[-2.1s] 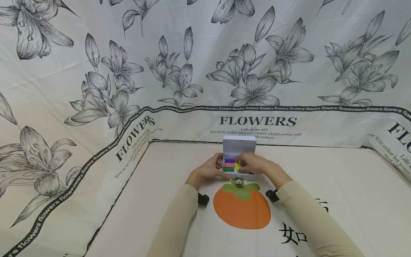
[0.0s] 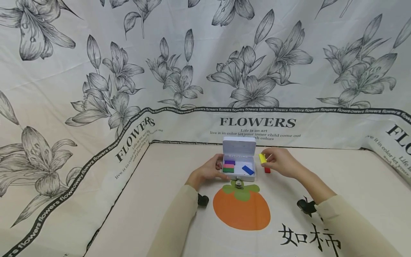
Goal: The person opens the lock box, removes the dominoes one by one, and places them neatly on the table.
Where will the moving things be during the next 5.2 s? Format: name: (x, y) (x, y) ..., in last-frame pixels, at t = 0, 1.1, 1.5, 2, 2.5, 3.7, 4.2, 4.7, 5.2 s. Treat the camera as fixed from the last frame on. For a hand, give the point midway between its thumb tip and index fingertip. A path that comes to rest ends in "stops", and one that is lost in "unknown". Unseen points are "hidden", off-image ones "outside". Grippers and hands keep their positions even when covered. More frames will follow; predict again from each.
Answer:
yellow domino: (263, 158) (276, 164) (275, 166) (274, 167) (274, 167) hidden hidden hidden hidden
right hand: (267, 160) (280, 165) (279, 168) (278, 169) (278, 168) (265, 163) (255, 164) (253, 166) (253, 168)

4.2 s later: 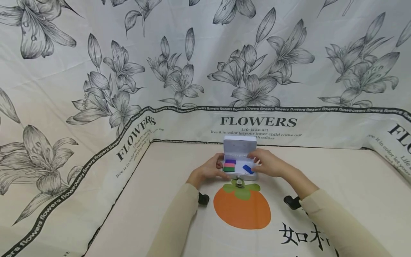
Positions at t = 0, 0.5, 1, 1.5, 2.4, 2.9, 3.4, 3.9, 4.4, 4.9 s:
blue domino: (248, 169) (248, 169) (246, 168) (243, 167) (239, 167) (239, 166) (242, 160) (250, 157) (263, 158) (274, 160)
right hand: (256, 163) (254, 166) (253, 167) (249, 167) (244, 167) (244, 168) (247, 162) (255, 158) (267, 159) (278, 161)

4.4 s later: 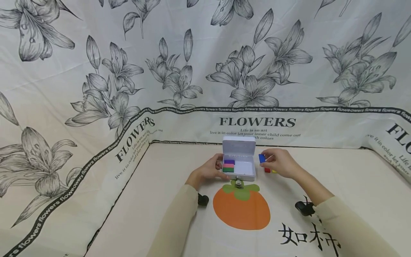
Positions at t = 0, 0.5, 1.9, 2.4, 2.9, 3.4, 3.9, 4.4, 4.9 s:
blue domino: (262, 158) (273, 160) (281, 167) stops
right hand: (266, 160) (277, 162) (285, 168) (286, 167) (281, 163) (264, 163) (254, 164) (247, 163) (241, 164)

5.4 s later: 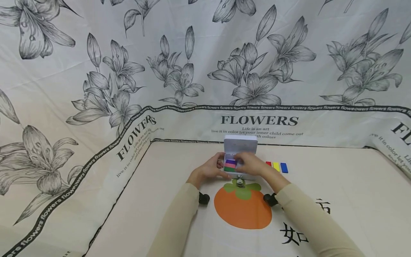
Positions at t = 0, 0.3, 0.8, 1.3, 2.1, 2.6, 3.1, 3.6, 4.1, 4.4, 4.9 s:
purple domino: (231, 162) (232, 162) (236, 163) (237, 164) (239, 164) (240, 164) (241, 163) (244, 158) (250, 156) (257, 156) (270, 158)
right hand: (240, 164) (240, 166) (241, 167) (241, 166) (243, 166) (245, 167) (245, 165) (249, 162) (256, 157) (262, 158) (275, 160)

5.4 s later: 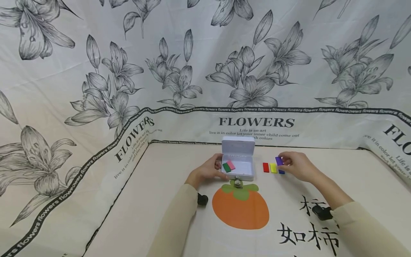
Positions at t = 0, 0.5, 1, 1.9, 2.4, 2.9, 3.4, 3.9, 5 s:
purple domino: (279, 161) (287, 164) (289, 167) stops
right hand: (283, 162) (291, 165) (293, 168) (292, 169) (294, 169) (293, 167) (279, 165) (263, 164) (244, 163)

